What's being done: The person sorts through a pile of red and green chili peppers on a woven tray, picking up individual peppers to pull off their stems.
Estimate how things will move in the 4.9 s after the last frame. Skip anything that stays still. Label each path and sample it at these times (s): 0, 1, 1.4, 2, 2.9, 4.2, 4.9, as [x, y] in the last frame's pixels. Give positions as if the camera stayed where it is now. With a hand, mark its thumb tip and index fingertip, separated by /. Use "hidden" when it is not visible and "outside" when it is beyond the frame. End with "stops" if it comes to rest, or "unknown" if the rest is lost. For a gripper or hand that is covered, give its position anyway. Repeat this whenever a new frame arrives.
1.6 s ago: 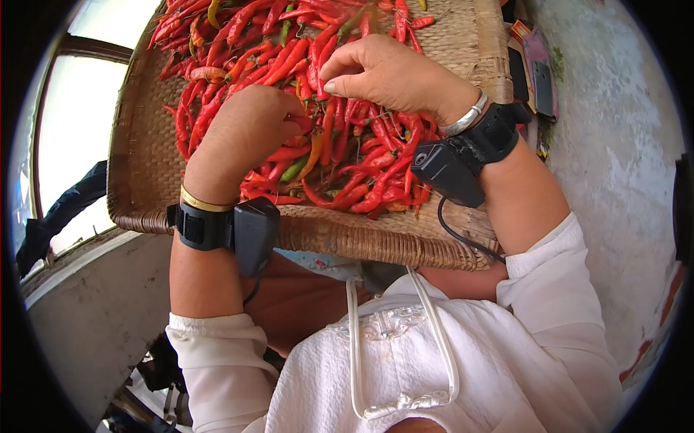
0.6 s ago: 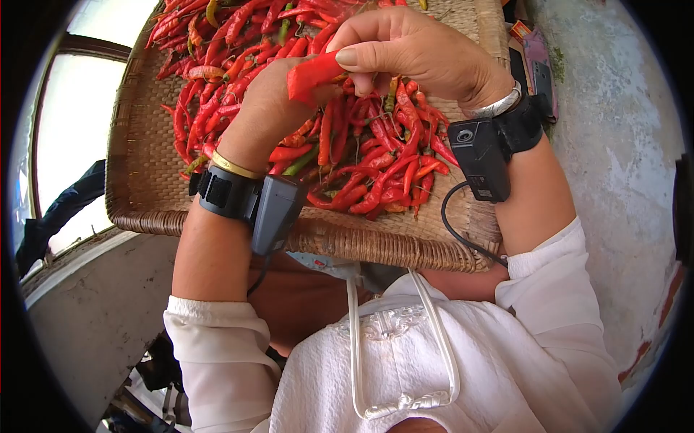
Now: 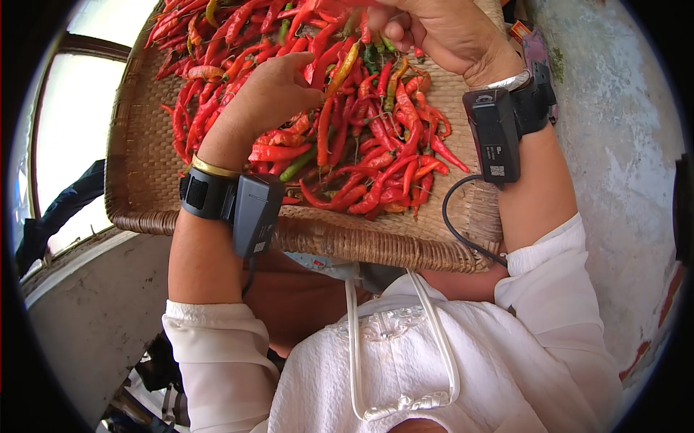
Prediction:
red chili pepper: hidden hidden hidden hidden hidden [353, 101] outside
left hand: [315, 89]/[308, 60] [282, 144]/[283, 129] [345, 155]/[343, 138] [404, 200]/[379, 163] [341, 140]/[329, 122] [325, 102]/[316, 111] [316, 23]/[318, 20]
right hand: outside [362, 43]/[367, 52] [364, 63]/[366, 55] [409, 86]/[405, 76] [380, 122]/[378, 104] [374, 76]/[368, 75] [363, 146]/[345, 130]

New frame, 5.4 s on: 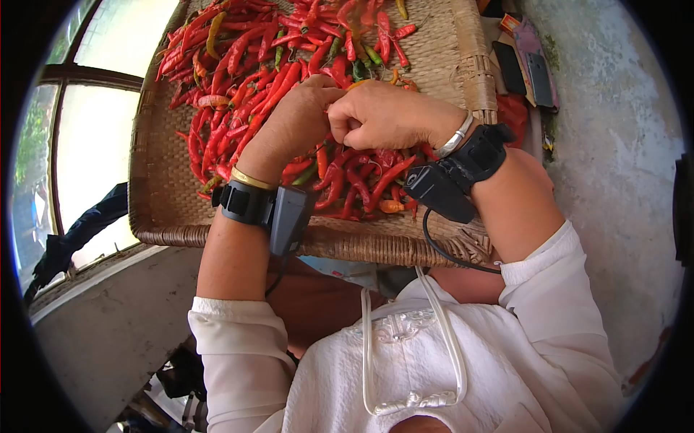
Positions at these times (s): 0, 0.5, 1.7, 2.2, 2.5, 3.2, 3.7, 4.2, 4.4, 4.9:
curved yellow-orange chili pepper: [346, 94] [346, 94] [336, 32] hidden hidden hidden [368, 13] stops
small orange chili pepper: hidden hidden hidden hidden hidden hidden hidden hidden [370, 109] [354, 90]
left hand: [340, 111]/[352, 93] [329, 116]/[321, 126] [310, 108]/[304, 104] [346, 129]/[351, 116] [345, 128]/[350, 116] [336, 128]/[338, 129] [321, 123]/[320, 124] [324, 78]/[321, 60] [358, 107]/[354, 102] [347, 107]/[347, 109]
right hand: [353, 139]/[349, 138] [355, 48]/[359, 58] [365, 46]/[369, 46] [375, 104]/[358, 91] [370, 104]/[367, 95] [365, 2]/[354, 3] [395, 116]/[398, 103] [381, 122]/[390, 115] [358, 96]/[364, 97] [370, 79]/[373, 76]

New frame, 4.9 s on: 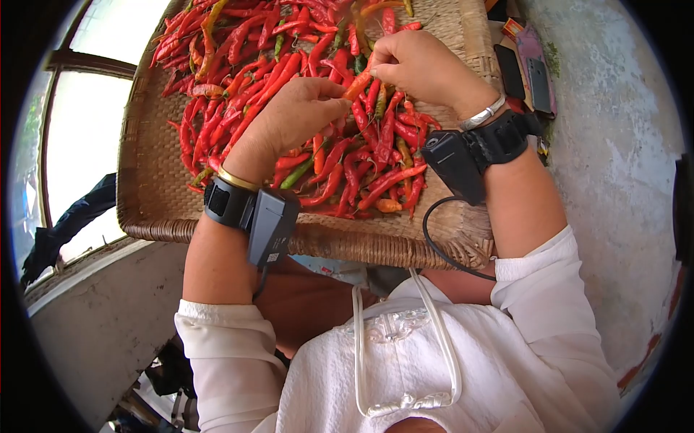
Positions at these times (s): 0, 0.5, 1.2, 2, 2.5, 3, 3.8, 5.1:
orange-red chili pepper: hidden hidden hidden [331, 84] [316, 86] [318, 93] [363, 16] [366, 16]
straight red chili pepper: hidden hidden hidden hidden hidden hidden [280, 79] [324, 77]
left hand: [350, 102]/[349, 104] [332, 79]/[331, 66] [337, 138]/[317, 130] [339, 105]/[337, 100] [327, 92]/[320, 111] [335, 103]/[331, 112] [267, 106]/[257, 96] [291, 66]/[300, 75]
right hand: [376, 74]/[378, 72] [377, 105]/[373, 93] [368, 114]/[362, 100] [343, 88]/[333, 81] [368, 4]/[364, 5] [324, 91]/[330, 95] [329, 56]/[327, 59] [338, 84]/[341, 90]

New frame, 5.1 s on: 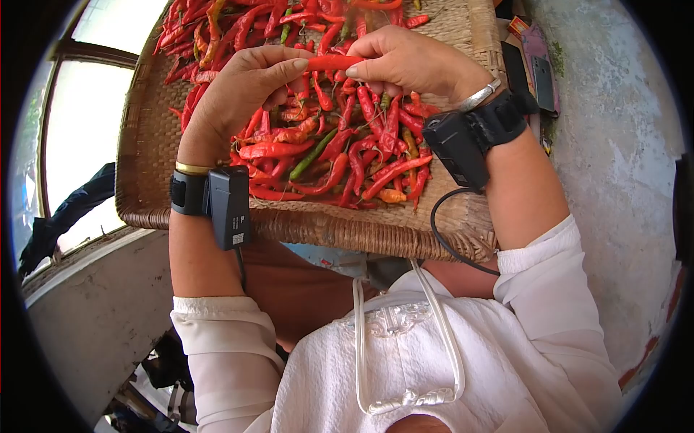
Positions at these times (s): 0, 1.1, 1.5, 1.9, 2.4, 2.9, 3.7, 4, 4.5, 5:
red chili pepper: hidden hidden hidden [326, 73] [342, 25] hidden hidden hidden hidden hidden
thin red chili pepper: hidden hidden hidden hidden hidden hidden [349, 85] [340, 55] [265, 18] hidden
left hand: [300, 52]/[307, 61] [332, 121]/[339, 108] [320, 111]/[326, 103] [317, 61]/[329, 60] [317, 66]/[311, 55] [345, 132]/[342, 111] [367, 100]/[358, 82] [350, 74]/[346, 65] [259, 25]/[263, 20] [356, 124]/[356, 104]
right hand: [346, 71]/[349, 77] [346, 75]/[348, 66] [355, 92]/[352, 79] [328, 77]/[318, 63] [358, 55]/[362, 60] [356, 96]/[344, 86] [347, 76]/[341, 72] [349, 66]/[328, 54] [343, 64]/[348, 55] [389, 110]/[374, 101]

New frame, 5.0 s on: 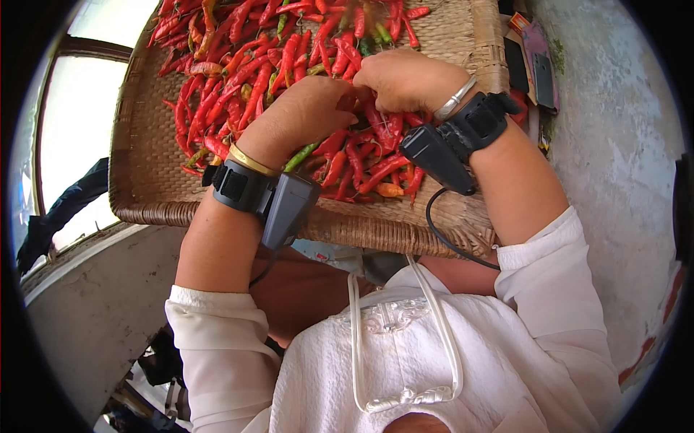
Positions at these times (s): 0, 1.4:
slender red chili pepper: [349, 101] [323, 81]
left hand: [353, 115]/[354, 95] [322, 65]/[316, 71]
right hand: [388, 102]/[372, 93] [385, 82]/[370, 76]

